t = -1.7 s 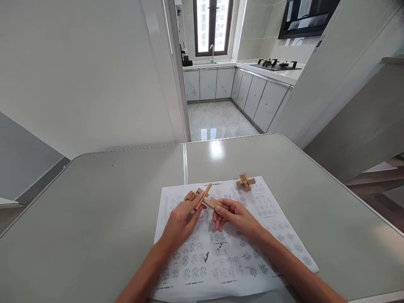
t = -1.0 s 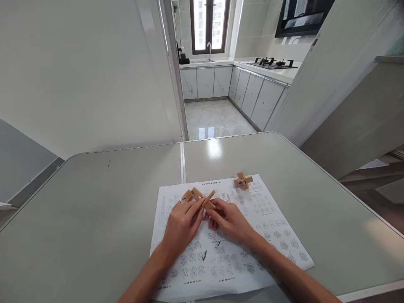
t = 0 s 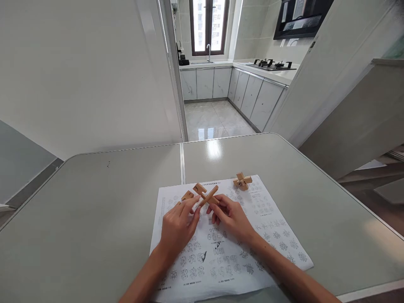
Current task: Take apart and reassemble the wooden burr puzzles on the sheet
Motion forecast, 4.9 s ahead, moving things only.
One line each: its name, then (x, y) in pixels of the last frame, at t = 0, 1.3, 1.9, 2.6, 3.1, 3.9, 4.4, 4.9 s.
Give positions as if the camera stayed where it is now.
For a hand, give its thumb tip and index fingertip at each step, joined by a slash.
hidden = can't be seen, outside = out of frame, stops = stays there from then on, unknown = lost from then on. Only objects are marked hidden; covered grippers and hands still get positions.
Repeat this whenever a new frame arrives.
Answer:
dark wooden cross puzzle: (208, 197) (201, 208) (202, 232) (202, 241) (203, 237) (202, 230) (202, 212) (202, 212)
dark slotted wooden piece: (187, 197) (181, 196) (197, 218) (198, 230) (199, 228) (204, 230) hidden hidden
left hand: (196, 208)/(200, 198) (179, 195)/(183, 196) (189, 203)/(196, 218) (197, 210)/(201, 216) (197, 209)/(202, 213) (201, 207)/(203, 209) (188, 199)/(197, 198) (210, 228)/(201, 193)
right hand: (211, 204)/(208, 206) (211, 206)/(206, 208) (209, 219)/(205, 224) (209, 224)/(207, 229) (209, 221)/(206, 228) (209, 220)/(207, 225) (212, 208)/(209, 213) (211, 209)/(208, 213)

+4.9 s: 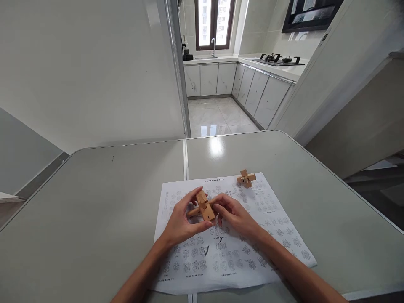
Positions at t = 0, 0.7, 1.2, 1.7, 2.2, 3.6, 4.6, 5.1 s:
dark wooden cross puzzle: (205, 206) (204, 208) (204, 211) (203, 213) (200, 210) (227, 169) stops
left hand: (212, 223)/(204, 188) (212, 224)/(206, 193) (215, 228)/(208, 194) (211, 231)/(206, 198) (210, 226)/(204, 198) (202, 210)/(206, 207) (200, 212)/(205, 213) (200, 212)/(205, 213)
right hand: (213, 204)/(210, 208) (212, 207)/(211, 211) (212, 207)/(210, 211) (211, 209)/(212, 216) (213, 205)/(214, 211) (216, 200)/(219, 206) (211, 204)/(214, 210) (211, 204)/(213, 210)

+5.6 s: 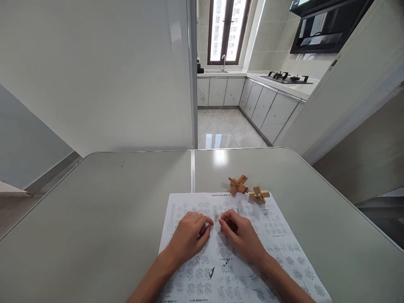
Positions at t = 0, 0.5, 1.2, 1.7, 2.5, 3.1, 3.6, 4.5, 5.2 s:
light wooden burr puzzle: (258, 195) (258, 195) (258, 195) (258, 195) (258, 195) (258, 194) (258, 194) (222, 219) (215, 224)
left hand: (208, 227)/(213, 228) (208, 227)/(213, 229) (209, 227)/(213, 229) (209, 227)/(214, 228) (208, 227)/(213, 228) (208, 226)/(213, 227) (208, 226)/(213, 227) (208, 219)/(210, 210) (218, 238)/(217, 217)
right hand: (220, 220)/(221, 226) (220, 219)/(222, 227) (221, 220)/(222, 226) (221, 219)/(223, 226) (254, 195)/(252, 199) (259, 193)/(256, 196) (257, 194)/(254, 196) (219, 230)/(219, 245) (216, 235)/(218, 242)

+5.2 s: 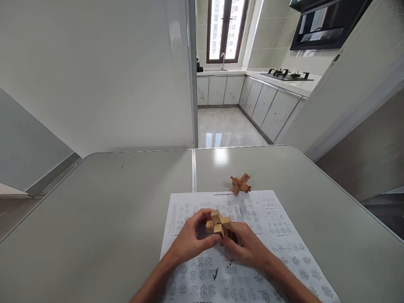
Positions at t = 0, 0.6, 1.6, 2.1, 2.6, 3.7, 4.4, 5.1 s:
light wooden burr puzzle: (218, 224) (218, 225) (219, 233) (220, 227) (219, 223) (226, 212) (224, 215) (221, 216)
light notched wooden piece: hidden hidden hidden hidden hidden (201, 209) (184, 202) (184, 202)
left hand: (221, 238)/(220, 217) (224, 243)/(215, 216) (222, 255)/(221, 223) (222, 246)/(217, 216) (224, 243)/(218, 214) (206, 218)/(198, 201) (192, 206)/(186, 194) (214, 226)/(214, 224)
right hand: (219, 235)/(221, 243) (224, 233)/(224, 240) (222, 247)/(231, 254) (223, 233)/(224, 234) (221, 229)/(220, 224) (231, 213)/(225, 218) (228, 215)/(224, 221) (224, 223)/(222, 227)

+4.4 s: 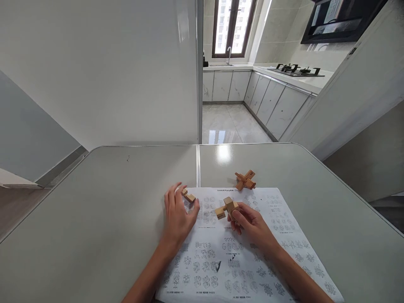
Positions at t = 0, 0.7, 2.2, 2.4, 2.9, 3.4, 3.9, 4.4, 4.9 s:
light notched wooden piece: (188, 195) (188, 195) (188, 195) (188, 195) (188, 195) (188, 195) (192, 195) (210, 214) (206, 216)
light notched wooden piece: hidden hidden (191, 188) (179, 188) (177, 194) (183, 196) (185, 201) (202, 217) (201, 218)
light notched wooden piece: hidden hidden (235, 219) (233, 217) (231, 215) (222, 209) (224, 211) (219, 211) (213, 214)
left hand: (195, 199)/(190, 188) (218, 219)/(217, 218) (191, 195)/(188, 200) (180, 190)/(175, 200) (181, 196)/(173, 205) (189, 201)/(181, 197) (195, 202)/(191, 188) (213, 228)/(214, 202) (216, 226)/(213, 203)
right hand: (232, 209)/(227, 215) (227, 217)/(225, 221) (240, 218)/(235, 232) (238, 216)/(234, 230) (235, 215)/(235, 229) (227, 214)/(229, 219) (226, 216)/(229, 218) (224, 220)/(223, 215) (225, 223)/(217, 220)

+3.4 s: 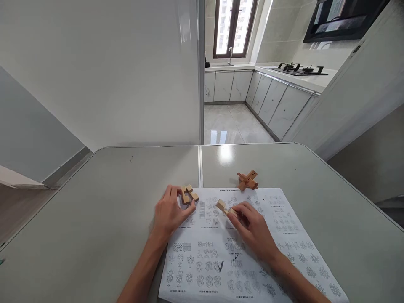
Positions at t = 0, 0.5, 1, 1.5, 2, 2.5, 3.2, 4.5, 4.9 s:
dark wooden cross puzzle: (247, 180) (247, 180) (247, 180) (247, 180) (247, 180) (247, 180) (247, 180) (230, 196) (227, 202)
light notched wooden piece: (193, 193) (194, 194) (212, 213) (208, 215) (185, 198) stops
light notched wooden piece: (185, 195) (187, 201) (204, 216) (203, 218) (181, 201) (180, 198) stops
light notched wooden piece: (224, 209) (226, 211) (221, 211) (215, 214) (188, 193) stops
left hand: (192, 201)/(183, 197) (198, 202)/(193, 188) (216, 228)/(216, 202) (218, 225)/(216, 203) (193, 197)/(185, 186) (202, 203)/(201, 196) (212, 214)/(215, 214) (213, 214)/(215, 211) (216, 216)/(211, 201)
right hand: (229, 214)/(231, 219) (228, 215)/(231, 217) (227, 220)/(225, 215) (227, 223)/(220, 220) (229, 220)/(223, 222) (244, 200)/(241, 196) (262, 193)/(258, 179) (235, 208)/(236, 212) (234, 211)/(240, 215)

